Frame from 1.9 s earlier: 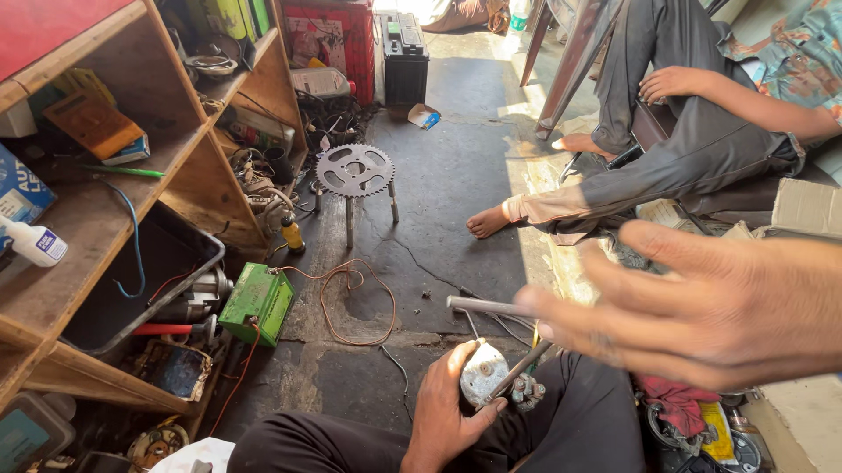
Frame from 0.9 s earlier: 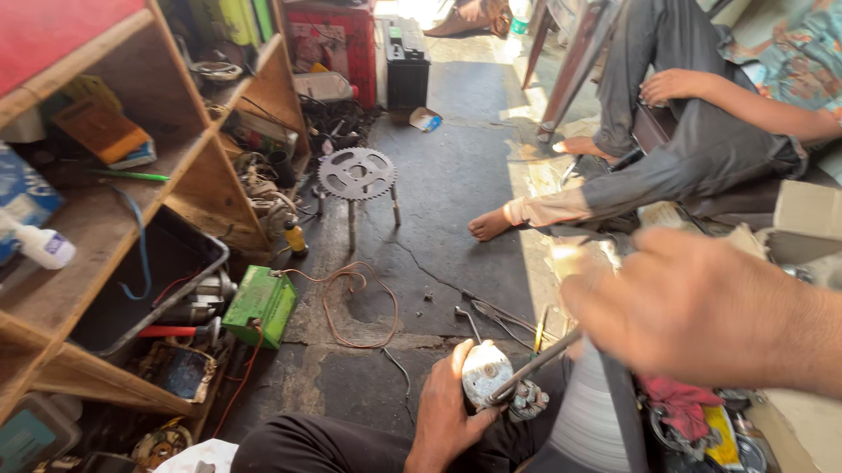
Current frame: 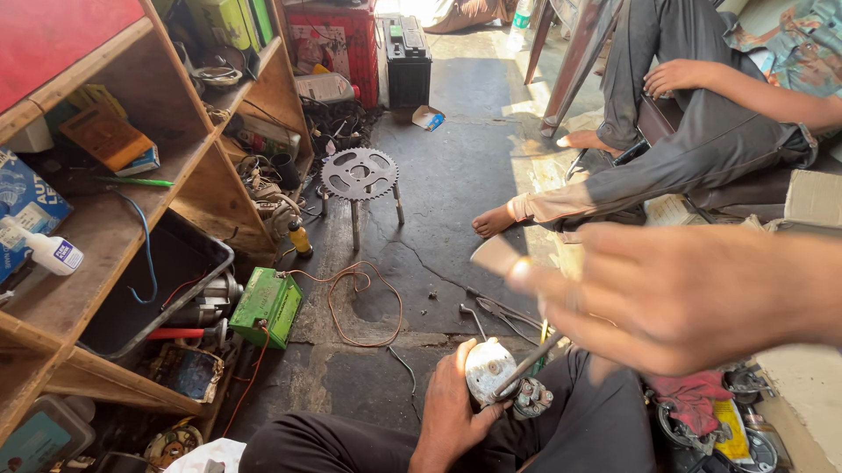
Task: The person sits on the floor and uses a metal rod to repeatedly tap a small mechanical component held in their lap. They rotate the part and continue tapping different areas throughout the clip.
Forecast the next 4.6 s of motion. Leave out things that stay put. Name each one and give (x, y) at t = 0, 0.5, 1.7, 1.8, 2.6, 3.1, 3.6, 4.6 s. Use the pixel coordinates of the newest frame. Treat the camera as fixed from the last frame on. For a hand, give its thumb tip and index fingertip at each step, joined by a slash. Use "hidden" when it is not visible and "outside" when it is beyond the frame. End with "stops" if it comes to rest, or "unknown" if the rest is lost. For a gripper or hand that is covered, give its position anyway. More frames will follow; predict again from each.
right hand: (592, 379)/(576, 293) (558, 331)/(592, 297) (625, 334)/(539, 319) (627, 341)/(551, 311) (581, 332)/(590, 295) (636, 331)/(561, 303) (583, 347)/(614, 312) (644, 331)/(585, 300)

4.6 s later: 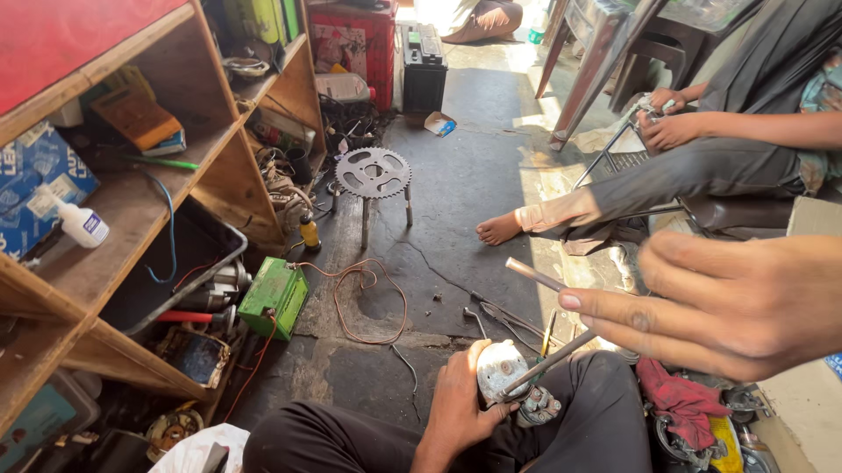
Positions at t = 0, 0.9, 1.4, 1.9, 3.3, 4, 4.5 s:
T-handle socket wrench: (576, 343) (539, 343) (576, 288) (563, 282) (549, 289) (574, 276) (578, 274)
left hand: (519, 405)/(483, 339) (543, 424)/(469, 362) (522, 427)/(469, 349) (521, 418)/(466, 358) (505, 410)/(476, 350) (500, 401)/(478, 357) (504, 397)/(477, 372)
right hand: (661, 335)/(605, 302) (565, 344)/(570, 309) (605, 245)/(582, 260) (589, 236)/(603, 203) (553, 263)/(564, 258) (579, 238)/(570, 231) (554, 248)/(533, 231)

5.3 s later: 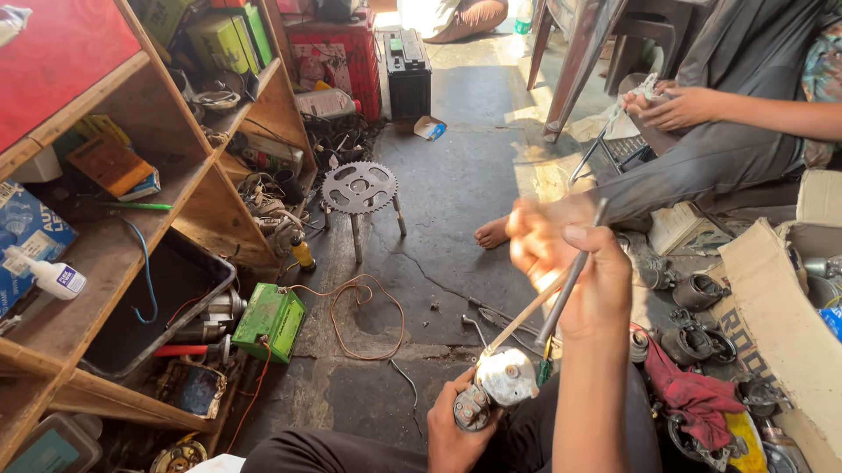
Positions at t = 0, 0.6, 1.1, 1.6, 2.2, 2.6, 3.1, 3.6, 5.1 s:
T-handle socket wrench: (542, 297) (522, 322) (541, 302) (512, 319) (534, 305) (540, 294) (545, 306) (540, 298) (555, 279)
right hand: (566, 231)/(552, 177) (563, 279)/(558, 270) (565, 249)/(568, 259) (511, 275)/(516, 284) (513, 279)/(539, 255) (594, 283)/(554, 268) (562, 326)/(572, 259) (546, 263)/(546, 250) (576, 251)/(549, 207)

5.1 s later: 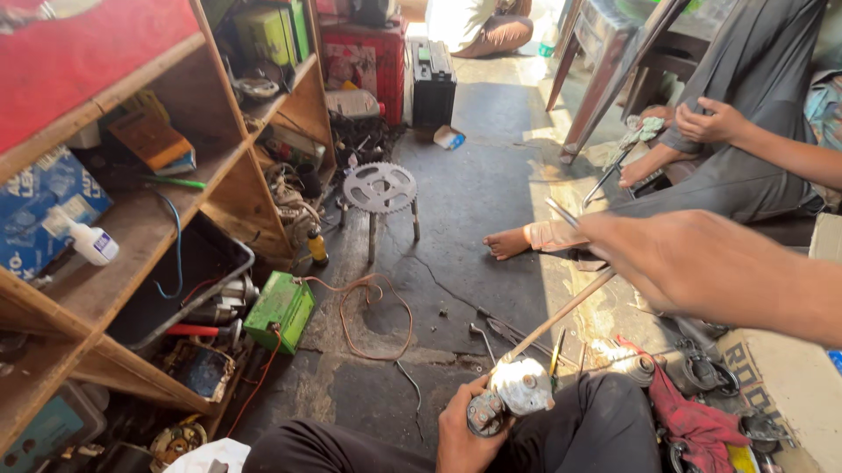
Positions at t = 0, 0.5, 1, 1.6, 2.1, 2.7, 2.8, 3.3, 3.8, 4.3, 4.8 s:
T-handle socket wrench: (585, 293) (590, 301) (578, 301) (572, 301) (566, 307) (586, 292) (575, 304) (580, 304) (557, 310) (577, 301) (578, 304)
right hand: (610, 267)/(586, 222) (628, 313)/(627, 267) (592, 274)/(606, 257) (638, 274)/(600, 249) (589, 300)/(618, 286) (624, 311)/(598, 257) (602, 292)/(615, 265) (651, 277)/(599, 261) (567, 291)/(610, 284) (599, 309)/(599, 262) (638, 288)/(593, 267)

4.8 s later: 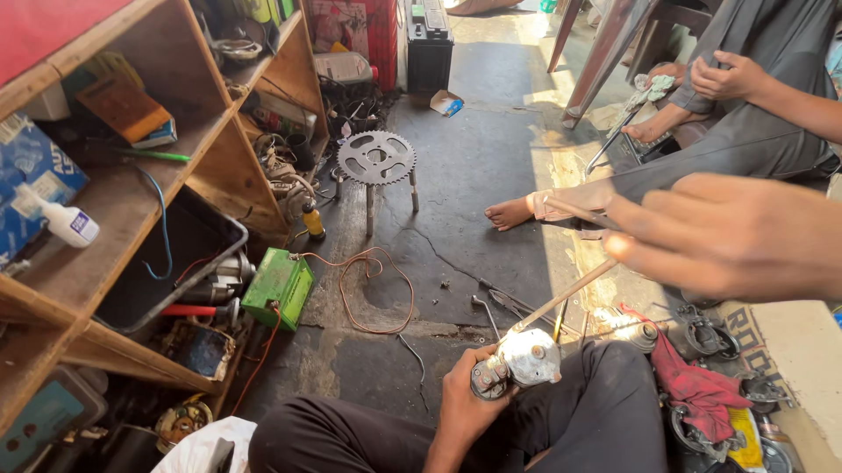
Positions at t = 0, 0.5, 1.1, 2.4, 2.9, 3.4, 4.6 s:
right hand: (656, 256)/(608, 236) (649, 260)/(617, 232) (620, 272)/(632, 214) (610, 272)/(628, 245) (648, 310)/(615, 239) (599, 241)/(613, 234) (620, 285)/(644, 228)

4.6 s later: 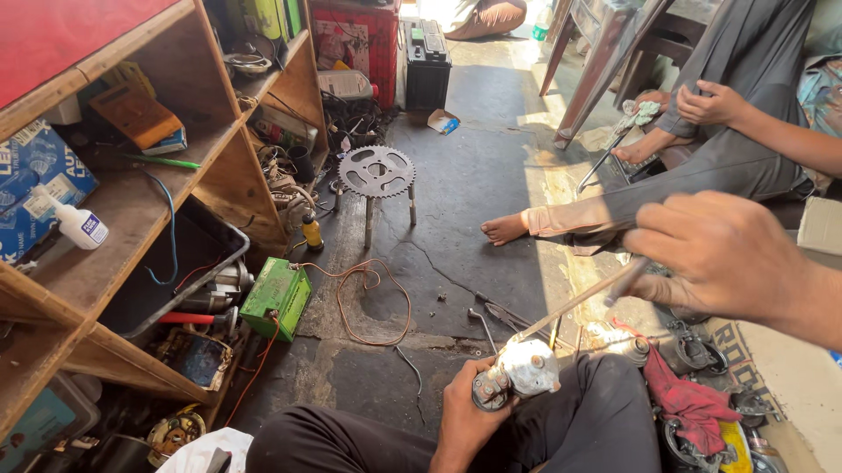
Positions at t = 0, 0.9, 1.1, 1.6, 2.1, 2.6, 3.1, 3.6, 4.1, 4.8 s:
T-handle socket wrench: (601, 284) (577, 269) (577, 288) (596, 270) (577, 289) (575, 287) (594, 282) (568, 289) (589, 279) (610, 296)
left hand: (518, 397)/(497, 363) (509, 406)/(485, 374) (508, 407)/(484, 378) (509, 404)/(485, 366) (508, 401)/(485, 369) (511, 400)/(488, 363) (513, 400)/(490, 364) (513, 399)/(489, 366) (512, 398)/(492, 365) (514, 395)/(489, 356)
right hand: (618, 297)/(639, 244) (641, 249)/(597, 266) (631, 269)/(601, 275) (649, 230)/(663, 193) (670, 223)/(674, 246) (578, 229)/(572, 209) (586, 276)/(581, 239) (579, 251)/(583, 227) (627, 255)/(624, 241) (623, 239)/(632, 254)

